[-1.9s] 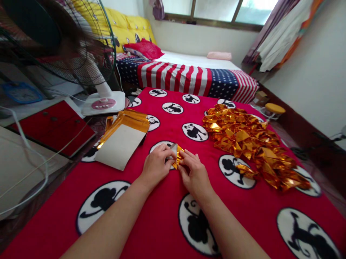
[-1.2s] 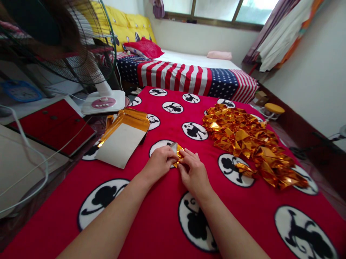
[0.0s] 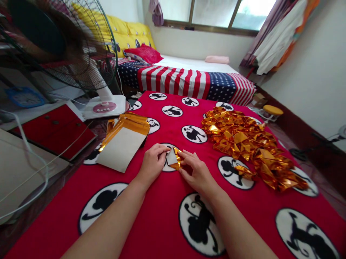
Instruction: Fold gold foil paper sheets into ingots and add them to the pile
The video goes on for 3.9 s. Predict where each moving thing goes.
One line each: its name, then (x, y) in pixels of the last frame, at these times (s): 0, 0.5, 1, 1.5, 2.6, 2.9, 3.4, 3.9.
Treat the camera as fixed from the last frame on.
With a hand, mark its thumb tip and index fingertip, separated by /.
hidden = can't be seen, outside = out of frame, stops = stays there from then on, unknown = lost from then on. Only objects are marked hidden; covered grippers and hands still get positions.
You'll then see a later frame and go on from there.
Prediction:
folded gold foil ingot: (174, 158) (178, 157) (180, 157) (181, 160) (180, 157) stops
left hand: (166, 152)/(172, 150) (167, 159)/(178, 158) (169, 162)/(177, 161) (174, 166)/(180, 163) (171, 161)/(176, 153) (173, 161)/(176, 160) (173, 162)/(174, 163) (173, 156)/(173, 158)
right hand: (181, 169)/(179, 168) (188, 162)/(181, 162) (190, 162)/(184, 164) (191, 166)/(185, 163) (189, 163)/(186, 164) (189, 163)/(186, 164) (189, 162)/(187, 164) (190, 159)/(189, 156)

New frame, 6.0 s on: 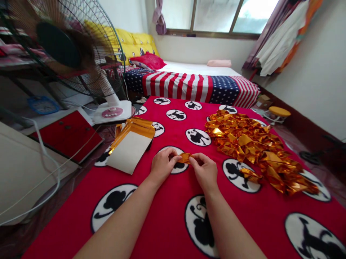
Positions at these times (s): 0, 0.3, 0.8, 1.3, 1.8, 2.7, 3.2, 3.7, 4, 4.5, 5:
folded gold foil ingot: (184, 158) (184, 158) (182, 161) (182, 164) (181, 162) (181, 159) (183, 159) (184, 160) (182, 159) (183, 159) (191, 153)
left hand: (180, 156)/(177, 158) (180, 157)/(179, 160) (184, 158)/(184, 161) (184, 160)/(184, 163) (181, 156)/(182, 160) (182, 158)/(182, 159) (180, 155)/(179, 161) (182, 156)/(182, 159) (180, 156)/(181, 159) (181, 155)/(180, 159) (183, 152)/(183, 156)
right hand: (190, 157)/(190, 158) (192, 157)/(191, 159) (186, 160)/(186, 162) (183, 161)/(183, 164) (184, 161)/(187, 168) (184, 160)/(185, 166) (187, 158)/(187, 164) (187, 159)/(188, 166) (186, 159)/(186, 165) (189, 157)/(188, 162) (182, 154)/(181, 162)

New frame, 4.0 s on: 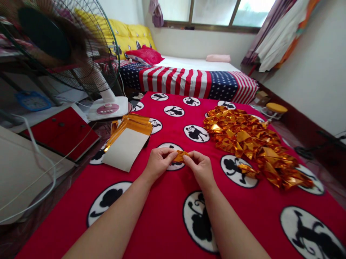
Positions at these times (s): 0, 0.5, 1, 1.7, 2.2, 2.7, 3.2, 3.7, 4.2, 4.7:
folded gold foil ingot: (180, 156) (182, 156) (189, 150) (175, 150) (178, 146) (183, 148) (181, 148) (181, 149) stops
left hand: (179, 153)/(180, 156) (179, 152)/(178, 156) (181, 149)/(181, 153) (167, 142)/(165, 141) (180, 150)/(177, 152) (156, 139)/(158, 148) (178, 150)/(178, 145) (177, 149)/(177, 146) (174, 151)/(176, 146) (175, 153)/(180, 147)
right hand: (184, 156)/(184, 161) (187, 153)/(186, 158) (180, 151)/(179, 159) (184, 153)/(183, 166) (188, 151)/(184, 163) (192, 152)/(193, 165) (191, 150)/(191, 159) (190, 150)/(189, 149) (185, 154)/(186, 151) (186, 154)/(188, 152)

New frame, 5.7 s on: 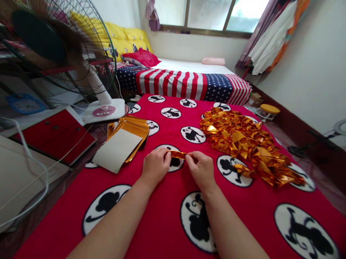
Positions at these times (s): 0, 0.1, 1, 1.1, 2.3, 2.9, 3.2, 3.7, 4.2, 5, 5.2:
left hand: (169, 152)/(171, 154) (169, 153)/(169, 157) (172, 155)/(170, 164) (172, 155)/(170, 164) (174, 153)/(171, 163) (172, 151)/(169, 162) stops
right hand: (188, 155)/(185, 158) (187, 155)/(185, 158) (191, 156)/(191, 163) (191, 157)/(190, 163) (188, 157)/(191, 165) (184, 155)/(188, 165) (184, 155)/(185, 165) (183, 156)/(185, 165) (183, 154)/(184, 163) (181, 155)/(181, 163) (181, 155)/(181, 163)

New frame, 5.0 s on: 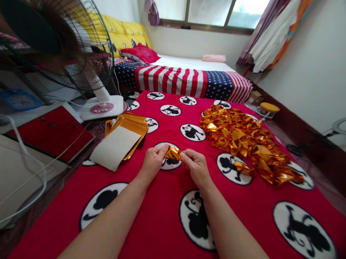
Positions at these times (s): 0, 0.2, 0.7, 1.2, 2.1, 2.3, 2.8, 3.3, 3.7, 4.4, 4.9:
folded gold foil ingot: (173, 153) (173, 153) (174, 151) (176, 150) (181, 147) (182, 151) (185, 148) (177, 150) (181, 148) (200, 129) (214, 105)
left hand: (169, 145)/(167, 158) (170, 146)/(167, 159) (165, 142)/(165, 158) (168, 146)/(165, 157) (173, 150)/(173, 148) (178, 155)/(177, 150) (176, 155)/(176, 146) (169, 150)/(168, 155) (169, 148)/(168, 157) (167, 146)/(166, 155) (185, 117)/(183, 113)
right hand: (180, 153)/(180, 161) (181, 153)/(181, 161) (184, 151)/(185, 162) (184, 151)/(183, 158) (192, 150)/(191, 148) (193, 149)/(193, 147) (191, 150)/(192, 148) (188, 151)/(185, 152) (191, 149)/(189, 149) (209, 131)/(208, 134) (220, 108)/(218, 110)

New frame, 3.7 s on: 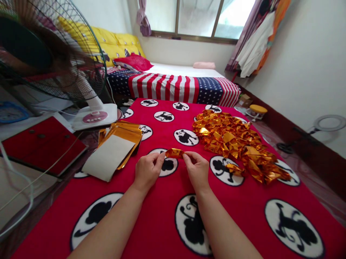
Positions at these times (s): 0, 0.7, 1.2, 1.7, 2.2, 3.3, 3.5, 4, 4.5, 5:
folded gold foil ingot: (174, 153) (192, 135) (204, 110) (200, 107) (199, 113) hidden hidden hidden hidden hidden
white-backed gold foil sheet: (108, 158) (108, 158) (108, 158) (108, 158) (108, 158) (108, 158) (108, 158) (108, 158) (111, 151) (114, 149)
left hand: (163, 154)/(162, 163) (160, 152)/(161, 162) (178, 123)/(176, 119) (180, 124)/(175, 118) (180, 124)/(175, 118) (135, 150)/(134, 142) (127, 161)/(115, 144) (124, 163)/(119, 152) (116, 160)/(119, 158) (119, 161)/(117, 163)
right hand: (184, 154)/(182, 154) (200, 136)/(199, 138) (210, 113)/(208, 115) (207, 107)/(206, 108) (206, 110)/(206, 110) (179, 167)/(178, 162) (179, 167)/(177, 164) stops

